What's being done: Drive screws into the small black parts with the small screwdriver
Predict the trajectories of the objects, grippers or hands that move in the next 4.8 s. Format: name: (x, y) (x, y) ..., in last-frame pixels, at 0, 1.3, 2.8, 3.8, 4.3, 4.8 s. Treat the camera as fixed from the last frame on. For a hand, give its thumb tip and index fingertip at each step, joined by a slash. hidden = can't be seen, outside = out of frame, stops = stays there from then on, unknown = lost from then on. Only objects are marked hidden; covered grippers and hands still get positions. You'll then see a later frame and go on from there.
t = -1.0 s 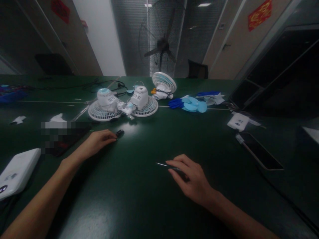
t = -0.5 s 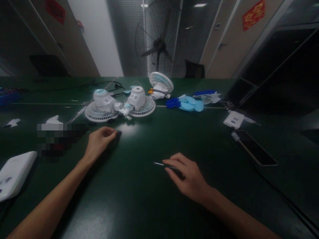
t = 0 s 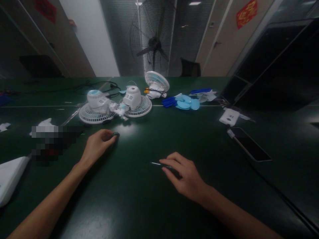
small black plastic part: (116, 135) (145, 168) (116, 136) (116, 133) stops
left hand: (118, 137)/(114, 135) (146, 174)/(150, 169) (113, 133)/(111, 130) (116, 132)/(115, 131) (116, 132)/(115, 131) (117, 133)/(117, 133)

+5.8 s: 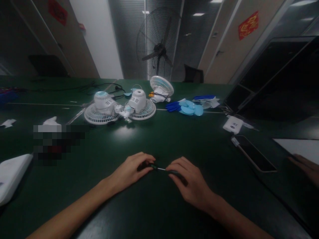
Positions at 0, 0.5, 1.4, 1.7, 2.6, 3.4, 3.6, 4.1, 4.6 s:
small black plastic part: (151, 165) (150, 170) (123, 134) (117, 132) (116, 131) (118, 131) (117, 131) (147, 160) (150, 168)
left hand: (150, 169)/(155, 162) (153, 177)/(162, 164) (123, 137)/(124, 134) (115, 130)/(114, 128) (112, 129)/(110, 126) (117, 131)/(117, 129) (117, 132)/(117, 128) (145, 162)/(147, 159) (151, 172)/(154, 169)

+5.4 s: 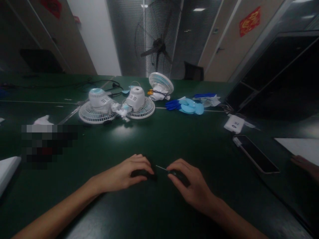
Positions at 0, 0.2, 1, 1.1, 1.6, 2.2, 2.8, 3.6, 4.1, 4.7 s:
small screwdriver with dark green handle: (174, 173) (174, 173) (173, 172) (174, 171) (170, 188) (170, 188) (170, 188) (171, 186) (170, 176) (172, 174)
small black plastic part: (150, 175) (139, 155) (114, 133) (114, 133) (114, 133) (114, 132) (115, 134) (132, 145) (147, 169) (151, 175)
left hand: (147, 181)/(155, 178) (133, 156)/(141, 154) (106, 141)/(103, 137) (104, 140)/(101, 139) (100, 144)/(99, 143) (111, 131)/(111, 129) (113, 131)/(114, 130) (132, 149)/(134, 146) (147, 173)/(151, 170) (149, 180)/(155, 177)
right hand: (171, 176)/(167, 172) (172, 177)/(167, 172) (171, 173)/(164, 165) (175, 170)/(169, 159) (191, 166)/(185, 169) (189, 164)/(178, 157) (183, 170)/(174, 170) (170, 190)/(169, 186) (170, 180)/(166, 175) (170, 177)/(168, 173)

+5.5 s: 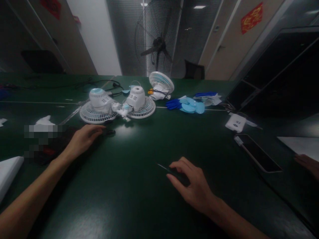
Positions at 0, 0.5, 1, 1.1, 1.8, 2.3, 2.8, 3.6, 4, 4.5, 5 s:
small screwdriver with dark green handle: (174, 173) (174, 172) (175, 172) (174, 172) (173, 173) (168, 174) (179, 159) (184, 150) stops
small black plastic part: (110, 132) (110, 129) (111, 129) (113, 132) (149, 166) (147, 170) (145, 199) (121, 136) stops
left hand: (104, 133)/(104, 127) (111, 129)/(111, 125) (112, 130)/(110, 126) (116, 133)/(115, 131) (151, 171)/(155, 166) (154, 176)/(156, 173) (144, 200)/(151, 196) (116, 139)/(120, 130) (114, 135)/(116, 130) (112, 132)/(113, 129) (111, 131)/(111, 128)
right hand: (171, 175)/(170, 171) (171, 175)/(170, 171) (171, 175)/(170, 171) (171, 175)/(169, 171) (172, 174)/(168, 170) (168, 176)/(164, 171) (178, 161)/(174, 157) (182, 154)/(179, 148) stops

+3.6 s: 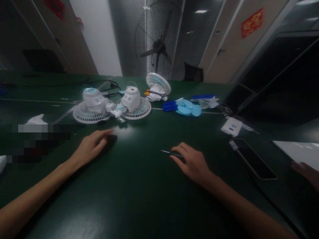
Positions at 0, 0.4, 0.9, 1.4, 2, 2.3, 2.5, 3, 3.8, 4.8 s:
small screwdriver with dark green handle: (174, 154) (174, 154) (174, 155) (173, 154) (173, 153) (173, 153) (173, 153) (173, 153) (168, 169) (163, 173)
small black plastic part: (112, 137) (112, 137) (112, 137) (112, 137) (112, 136) (113, 136) (113, 136) (113, 136) (141, 163) (143, 171)
left hand: (107, 140)/(112, 131) (105, 136)/(108, 131) (103, 133)/(105, 130) (102, 132)/(104, 128) (108, 134)/(109, 130) (112, 136)/(113, 132) (111, 136)/(112, 132) (111, 137)/(112, 132) (140, 169)/(145, 158) (146, 178)/(152, 165)
right hand: (174, 157)/(171, 151) (174, 157)/(171, 152) (174, 157)/(172, 151) (174, 157)/(171, 152) (174, 157)/(171, 152) (173, 156)/(171, 152) (174, 156)/(171, 152) (174, 157)/(172, 152) (168, 172)/(164, 166) (161, 178)/(159, 173)

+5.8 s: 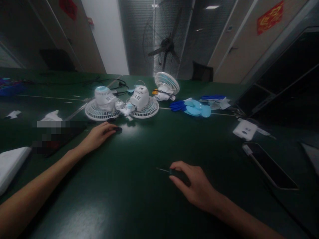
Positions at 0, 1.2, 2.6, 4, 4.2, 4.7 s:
small black plastic part: (118, 129) (117, 129) (118, 128) (151, 170) (151, 170) (145, 155)
left hand: (115, 132)/(117, 128) (106, 122)/(107, 123) (119, 130)/(117, 126) (152, 175)/(155, 171) (152, 176)/(155, 171) (142, 158)/(146, 155)
right hand: (173, 177)/(170, 172) (173, 176)/(171, 171) (174, 177)/(170, 171) (172, 177)/(168, 171) (173, 175)/(171, 170) (176, 172)/(174, 166)

